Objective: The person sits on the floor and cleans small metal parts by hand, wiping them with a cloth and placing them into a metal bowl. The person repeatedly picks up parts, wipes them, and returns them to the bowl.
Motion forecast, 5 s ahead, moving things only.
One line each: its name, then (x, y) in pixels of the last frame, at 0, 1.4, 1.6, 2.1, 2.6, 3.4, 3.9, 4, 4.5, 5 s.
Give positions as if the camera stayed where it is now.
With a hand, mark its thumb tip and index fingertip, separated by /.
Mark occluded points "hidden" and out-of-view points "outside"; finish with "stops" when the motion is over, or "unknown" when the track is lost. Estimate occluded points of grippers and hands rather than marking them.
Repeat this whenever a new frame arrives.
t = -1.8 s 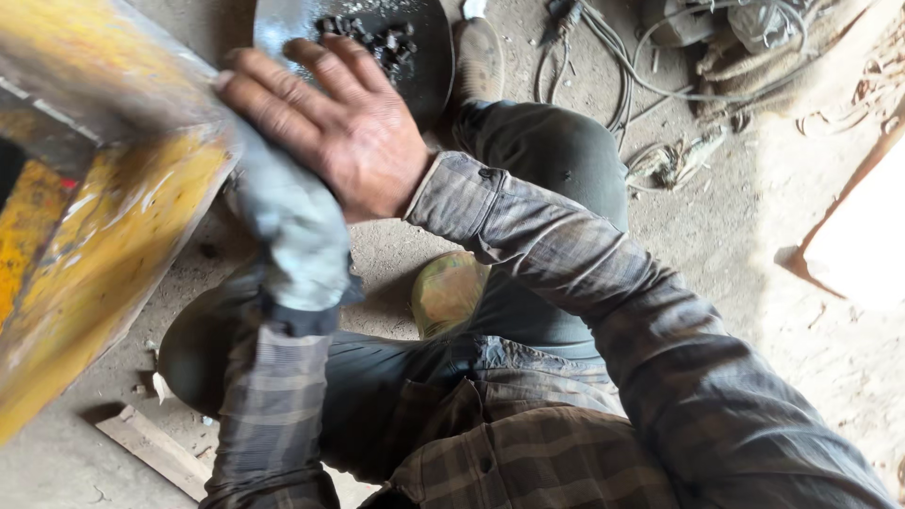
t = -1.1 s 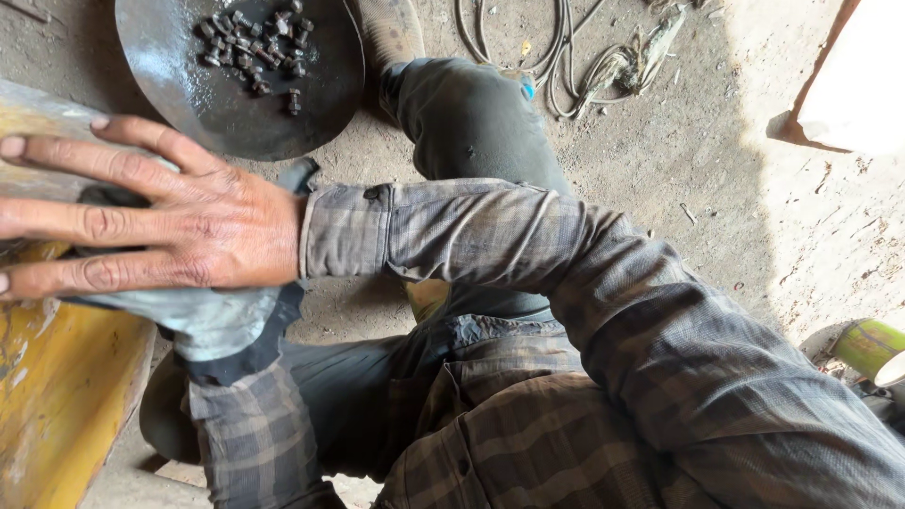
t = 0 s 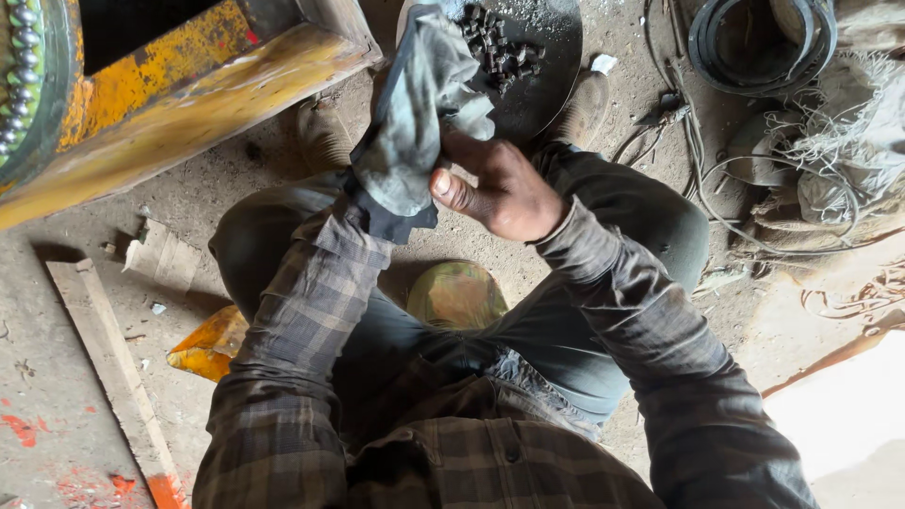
grey cloth rag with dark trim: (417, 120) (425, 114) (417, 101) (427, 112) (448, 99) (442, 106) (467, 89) (460, 86) (457, 56) (453, 28)
left hand: (429, 56)/(444, 54) (468, 138)/(459, 43) (467, 139)/(455, 57) (472, 154)/(465, 88) (472, 151)/(468, 103) (470, 137)/(472, 115) (439, 98)/(446, 94) (427, 86)/(436, 85) (374, 50)/(367, 31) (459, 86)/(463, 41)
right hand: (440, 184)/(422, 160) (508, 97)/(544, 10) (520, 58)/(516, 40) (499, 59)/(499, 55) (599, 44)/(608, 22) (511, 53)/(506, 41) (577, 13)/(549, 19) (570, 9)/(543, 16) (527, 64)/(512, 43) (498, 65)/(482, 26)

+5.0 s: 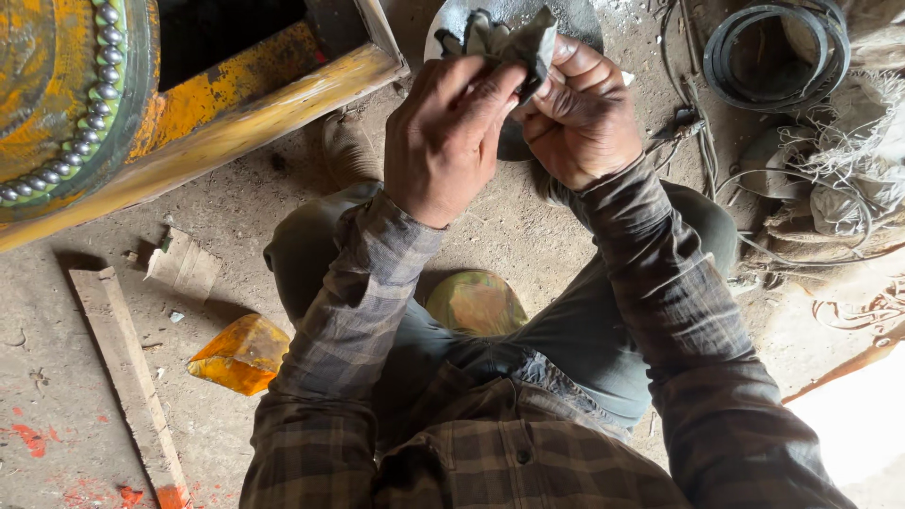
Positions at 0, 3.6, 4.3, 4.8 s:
grey cloth rag with dark trim: (506, 49) (527, 70) (488, 118) (485, 75)
left hand: (507, 102)/(518, 62) outside (470, 59)/(465, 60) (463, 31)/(448, 29)
right hand: (546, 83)/(532, 48) (610, 24)/(585, 20) (483, 85)/(476, 60) (516, 33)/(505, 23)

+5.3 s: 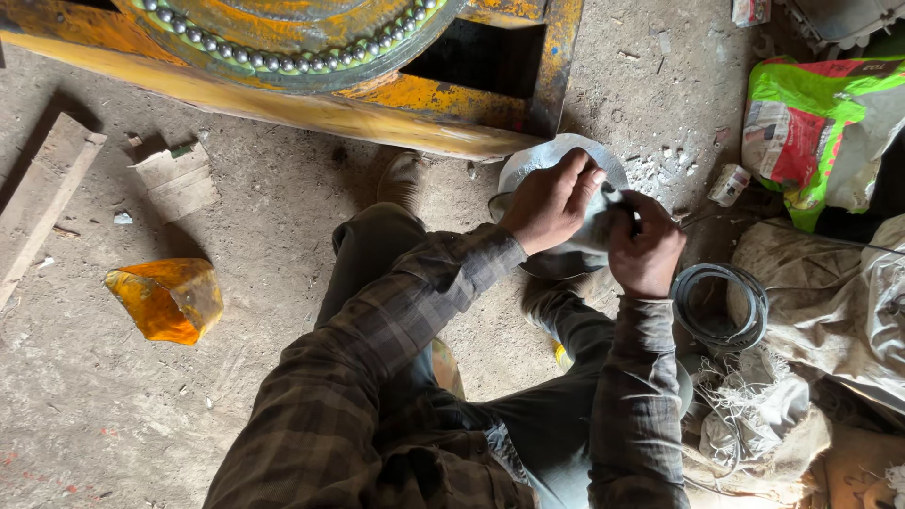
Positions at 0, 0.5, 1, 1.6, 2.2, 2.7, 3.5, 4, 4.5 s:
grey cloth rag with dark trim: (591, 226) (612, 220) (593, 217) (604, 204) (627, 212) (583, 189) (585, 204) (600, 210) (522, 307)
left hand: (600, 174)/(588, 175) (613, 211)/(604, 212) (611, 204)/(601, 220) (561, 177)/(562, 182) (567, 200)/(584, 194) (552, 179)/(552, 184) (560, 188)/(565, 179) (564, 186)/(567, 187) (531, 322)/(547, 300)
right hand: (628, 205)/(621, 194) (621, 202)/(626, 185) (607, 198)/(618, 175) (542, 212)/(606, 171) (591, 220)/(646, 177) (536, 273)/(583, 204) (493, 307)/(528, 214) (544, 290)/(589, 218) (532, 302)/(537, 284)

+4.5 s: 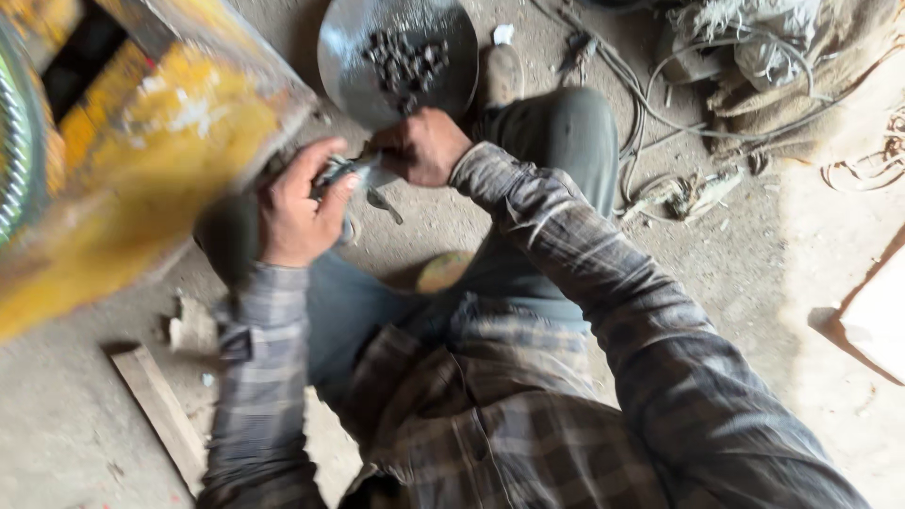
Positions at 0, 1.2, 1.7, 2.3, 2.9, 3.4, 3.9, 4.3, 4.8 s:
grey cloth rag with dark trim: (353, 173) (415, 54) (430, 75) (444, 75) (440, 83) outside outside outside outside
left hand: (349, 176)/(335, 147) (315, 179)/(323, 175) unknown
right hand: (377, 159)/(366, 141) (354, 71)/(362, 75) (360, 70)/(371, 85) (367, 68)/(381, 83) (364, 98)/(377, 105) outside outside outside outside

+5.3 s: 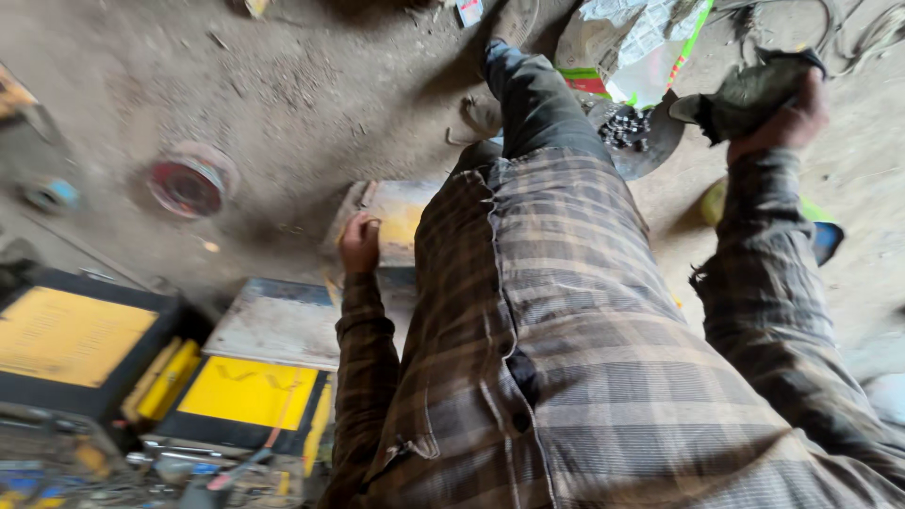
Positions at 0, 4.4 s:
grey cloth rag with dark trim: (747, 96) (473, 13)
left hand: (377, 219)/(369, 210) outside
right hand: (824, 71)/(801, 55) (446, 23)/(451, 34)

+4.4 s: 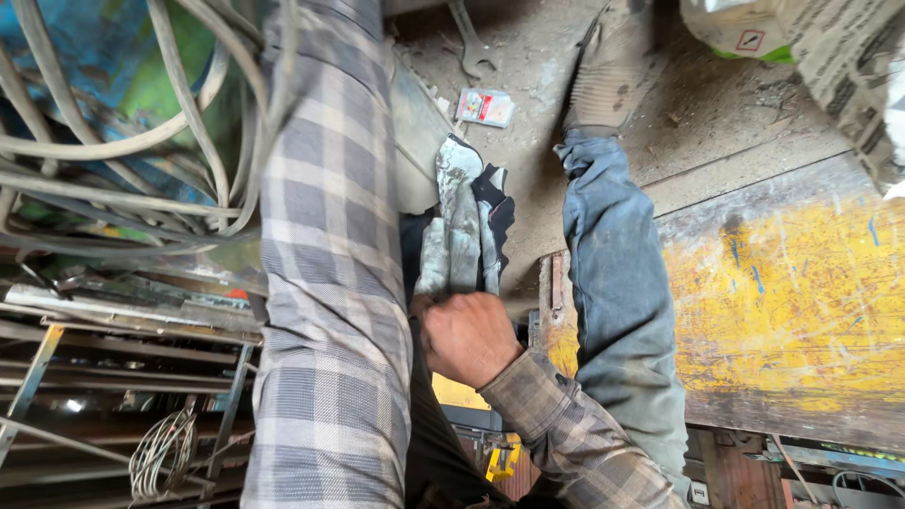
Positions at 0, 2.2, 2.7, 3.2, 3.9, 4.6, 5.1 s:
grey cloth rag with dark trim: (464, 226) (513, 223) (490, 218) (479, 226) outside outside outside
right hand: (432, 341)/(448, 339) (476, 339)/(477, 333) (458, 337)/(460, 332) (444, 331)/(438, 312) outside outside outside

